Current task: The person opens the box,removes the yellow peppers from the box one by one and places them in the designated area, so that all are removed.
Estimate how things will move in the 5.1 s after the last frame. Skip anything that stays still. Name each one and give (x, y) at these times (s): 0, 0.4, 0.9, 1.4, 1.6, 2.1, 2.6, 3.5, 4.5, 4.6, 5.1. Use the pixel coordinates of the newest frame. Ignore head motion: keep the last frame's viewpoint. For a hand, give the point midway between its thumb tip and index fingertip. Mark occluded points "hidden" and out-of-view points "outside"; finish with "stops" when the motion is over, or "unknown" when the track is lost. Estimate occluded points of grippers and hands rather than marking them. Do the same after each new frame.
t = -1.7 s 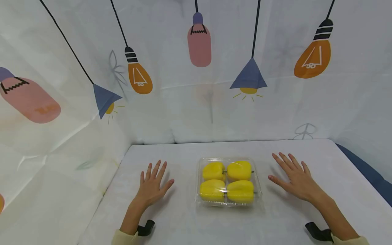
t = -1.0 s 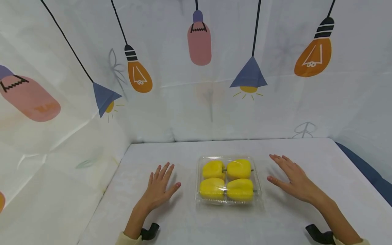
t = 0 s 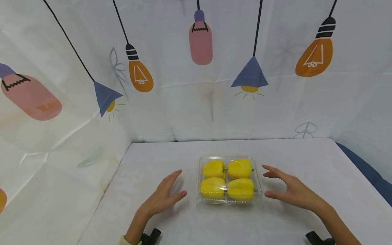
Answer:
left hand: (183, 184) (188, 187) (192, 191) (195, 194) (195, 194) (197, 193) (197, 192) (198, 196) (198, 195) stops
right hand: (266, 182) (265, 185) (264, 188) (261, 190) (261, 190) (261, 190) (262, 191) (261, 192) (262, 191) (262, 191) (264, 198)

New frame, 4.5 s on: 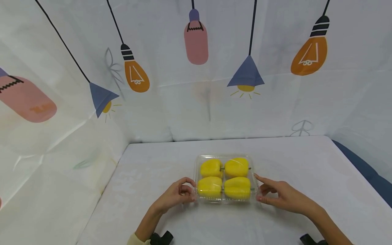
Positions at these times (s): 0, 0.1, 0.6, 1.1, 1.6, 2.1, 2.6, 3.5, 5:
right hand: (259, 190) (259, 189) (261, 197) (263, 205) (262, 206) (261, 204) (263, 201) (267, 167) (251, 148)

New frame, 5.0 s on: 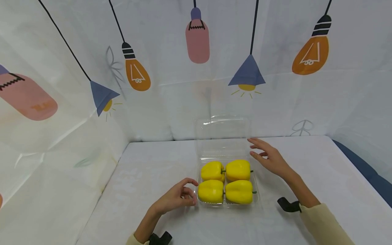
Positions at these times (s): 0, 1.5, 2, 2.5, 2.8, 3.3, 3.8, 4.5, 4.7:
right hand: (252, 148) (251, 158) (253, 158) (256, 166) (257, 173) (259, 181) (259, 189) stops

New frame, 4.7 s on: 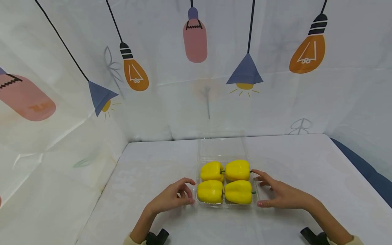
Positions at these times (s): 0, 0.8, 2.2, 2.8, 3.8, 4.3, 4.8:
left hand: (195, 195) (201, 190) (214, 193) (214, 193) (214, 194) (212, 192) (209, 188)

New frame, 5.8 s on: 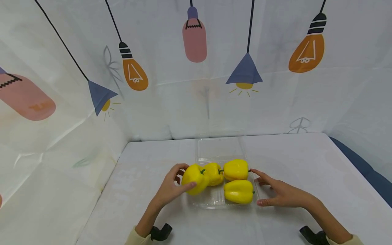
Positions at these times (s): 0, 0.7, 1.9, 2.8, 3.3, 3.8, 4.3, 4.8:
yellow bell pepper: (195, 179) (181, 172) stops
left hand: (192, 177) (178, 170) (176, 173) (176, 173) (182, 173) (190, 175) (201, 180) (212, 186)

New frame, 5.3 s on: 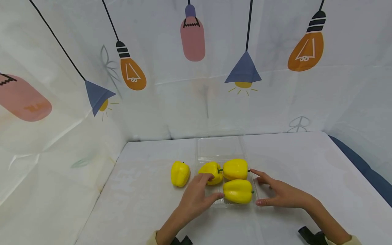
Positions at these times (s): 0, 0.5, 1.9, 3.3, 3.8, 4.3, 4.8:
left hand: (220, 189) (227, 191) (240, 195) (237, 192) (236, 192) (236, 191) (235, 187)

